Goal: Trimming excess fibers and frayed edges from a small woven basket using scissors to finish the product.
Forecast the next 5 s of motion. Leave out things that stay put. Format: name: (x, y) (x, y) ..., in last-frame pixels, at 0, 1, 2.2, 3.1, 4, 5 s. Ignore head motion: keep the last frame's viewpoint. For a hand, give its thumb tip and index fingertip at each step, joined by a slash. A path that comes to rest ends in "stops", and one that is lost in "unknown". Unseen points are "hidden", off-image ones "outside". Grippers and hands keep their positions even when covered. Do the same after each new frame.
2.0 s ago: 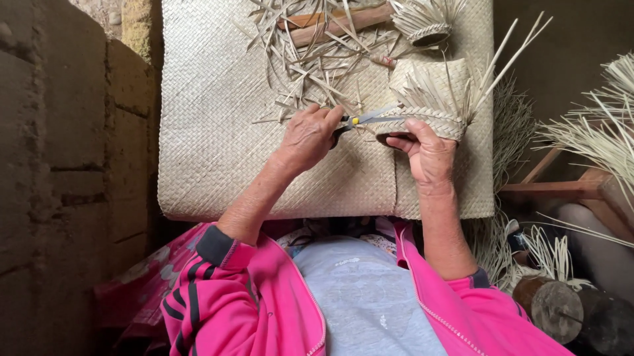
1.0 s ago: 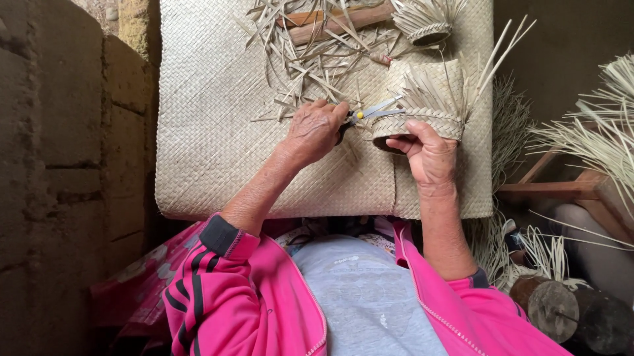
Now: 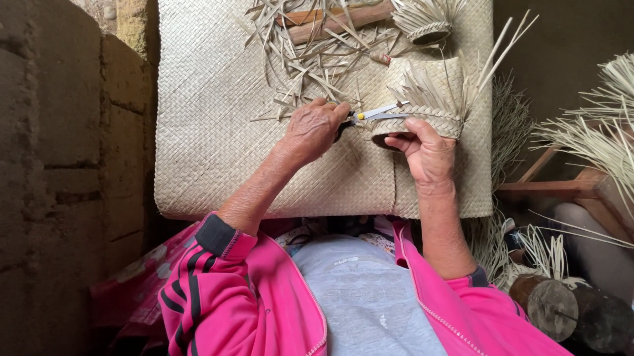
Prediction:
black-handled scissors with yellow pivot: (361, 117) (365, 115) (352, 80) (378, 94) (352, 118) (362, 115)
small woven basket with braided rim: (422, 101) (421, 101) (411, 88) (422, 96) (433, 105) (429, 100)
left hand: (344, 125)/(340, 117) (350, 124)/(345, 116) (358, 114)/(353, 96) (393, 103)/(383, 85) (327, 137)/(330, 123) (338, 127)/(346, 113)
right hand: (409, 121)/(410, 119) (403, 121)/(411, 110) (387, 109)/(397, 94) (389, 107)/(389, 109) (414, 118)/(411, 122) (414, 123)/(413, 123)

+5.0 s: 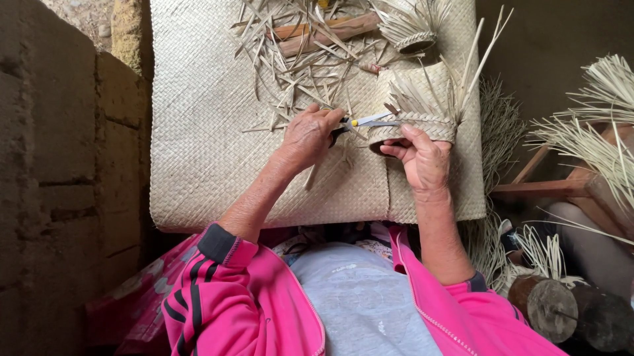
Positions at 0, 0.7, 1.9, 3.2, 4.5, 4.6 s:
black-handled scissors with yellow pivot: (355, 123) (357, 122) (353, 113) (372, 115) (349, 109) (341, 110)
small woven basket with braided rim: (418, 107) (410, 107) (400, 95) (401, 96) (404, 101) (404, 101)
left hand: (331, 135)/(339, 121) (333, 131)/(341, 122) (330, 135)/(333, 131) (375, 115)/(371, 97) (356, 130)/(346, 106) (332, 132)/(329, 116)
right hand: (405, 129)/(404, 129) (394, 128)/(398, 119) (379, 112)/(387, 100) (384, 101)/(392, 99) (385, 114)/(392, 106) (386, 116)/(395, 106)

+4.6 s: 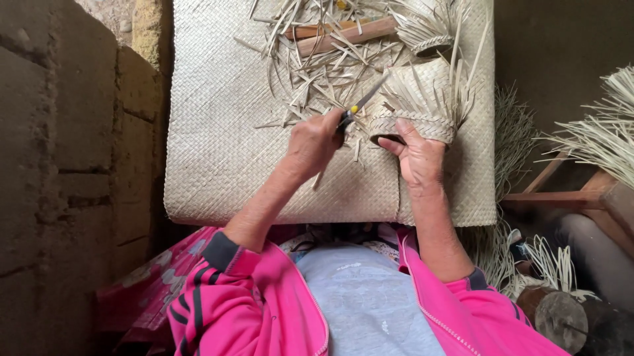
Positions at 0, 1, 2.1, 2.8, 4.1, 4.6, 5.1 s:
black-handled scissors with yellow pivot: (354, 110) (363, 122) (357, 86) (379, 99) (375, 122) (340, 152) (355, 149)
small woven basket with braided rim: (417, 102) (414, 102) (410, 95) (411, 99) (422, 123) stops
left hand: (343, 130)/(342, 115) (343, 129)/(345, 124) (362, 121)/(358, 105) (393, 117)/(380, 97) (398, 143)/(388, 123) (320, 171)/(322, 156) (333, 163)/(336, 152)
right hand: (398, 117)/(408, 107) (398, 121)/(404, 121) (392, 115)/(399, 112) (396, 104)/(391, 107) (403, 135)/(409, 131) (416, 139)/(412, 140) (418, 141)/(413, 142)

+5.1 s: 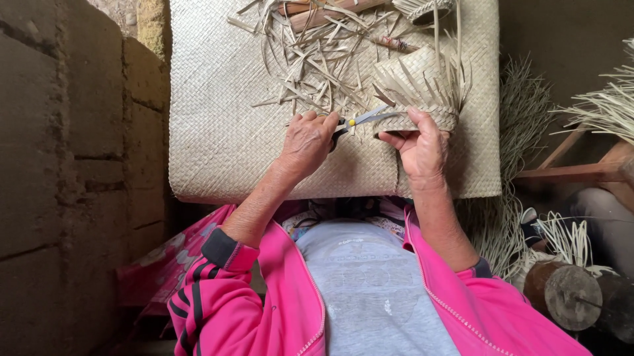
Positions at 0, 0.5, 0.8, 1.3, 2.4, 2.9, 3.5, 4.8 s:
black-handled scissors with yellow pivot: (352, 123) (358, 115) (366, 112) (367, 109) (369, 104) (365, 96) (350, 72) (380, 71)
small woven basket with braided rim: (416, 93) (413, 93) (411, 89) (410, 83) (411, 80) (408, 72) (408, 64) (412, 65)
left hand: (330, 138)/(332, 126) (338, 127)/(341, 113) (348, 126)/(347, 118) (348, 130)/(347, 124) (345, 113)/(348, 110) (341, 114)/(347, 110) (358, 111)/(355, 101) (383, 81)/(375, 66)
right hand: (413, 111)/(409, 112) (411, 112)/(409, 114) (402, 112)/(406, 107) (400, 104)/(409, 92) (405, 104)/(406, 104) (399, 93)/(404, 86) (392, 80)/(398, 72) (395, 74)/(393, 90)

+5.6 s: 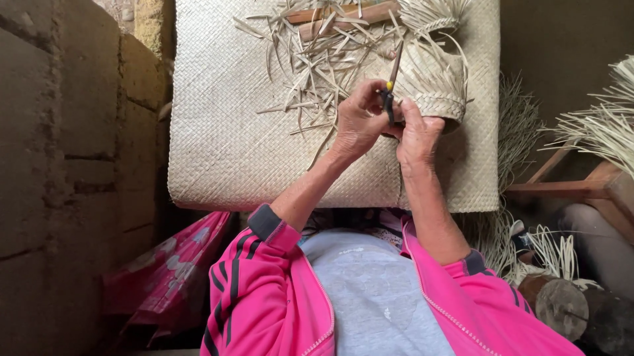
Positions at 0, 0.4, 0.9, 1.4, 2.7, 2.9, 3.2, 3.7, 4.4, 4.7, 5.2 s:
black-handled scissors with yellow pivot: (389, 86) (347, 102) (353, 112) (370, 110) (367, 98) (367, 100) (354, 55) (369, 67) (393, 94) (363, 68) (346, 114)
small woven basket with braided rim: (429, 85) (428, 89) (429, 91) (427, 88) (415, 76) (415, 74) (413, 75) (413, 76) (430, 84) (424, 89) (432, 86)
left hand: (403, 108)/(391, 87) (336, 126)/(335, 110) (331, 128)/(332, 118) (351, 123)/(352, 113) (348, 122)/(349, 122) (349, 124)/(352, 122) (371, 88)/(363, 59) (388, 90)/(370, 62) (398, 101)/(391, 81) (391, 87)/(377, 66) (325, 138)/(325, 129)
right hand: (405, 93)/(399, 102) (418, 100)/(418, 101) (423, 102)/(423, 106) (420, 110)/(418, 112) (396, 96)/(398, 92) (396, 94)/(400, 89) (394, 98)/(401, 91) (393, 89)/(395, 90) (404, 92)/(404, 100) (409, 95)/(408, 105) (422, 100)/(419, 110)

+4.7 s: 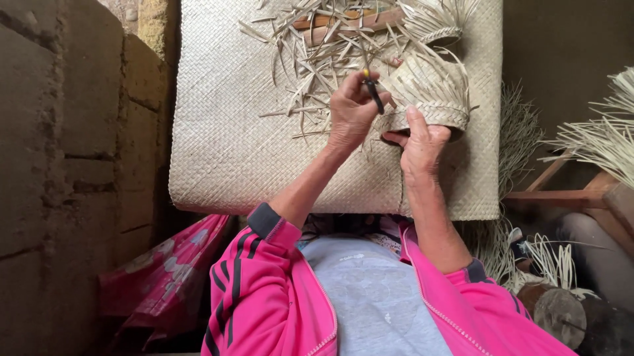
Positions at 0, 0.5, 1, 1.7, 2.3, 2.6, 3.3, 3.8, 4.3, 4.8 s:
black-handled scissors with yellow pivot: (367, 74) (348, 119) (361, 116) (365, 114) (365, 112) (372, 109) (380, 110) (374, 106) (373, 63) (399, 95)
small woven basket with braided rim: (427, 96) (434, 93) (434, 93) (434, 92) (434, 92) (429, 91) (430, 90) (422, 83) stops
left hand: (394, 93)/(380, 73) (327, 143)/(326, 133) (337, 135)/(338, 125) (346, 122)/(349, 114) (348, 116)/(350, 111) (354, 112)/(356, 108) (359, 127)/(362, 124) (356, 128)/(359, 125) (393, 92)/(377, 60) (403, 102)/(392, 83)
right hand: (412, 101)/(410, 111) (424, 106)/(421, 116) (426, 107)/(419, 116) (427, 104)/(421, 116) (431, 106)/(423, 114) (424, 106)/(417, 114) (414, 108)/(414, 108) (408, 100)/(408, 101) (405, 98)/(406, 105) (404, 89)/(405, 97)

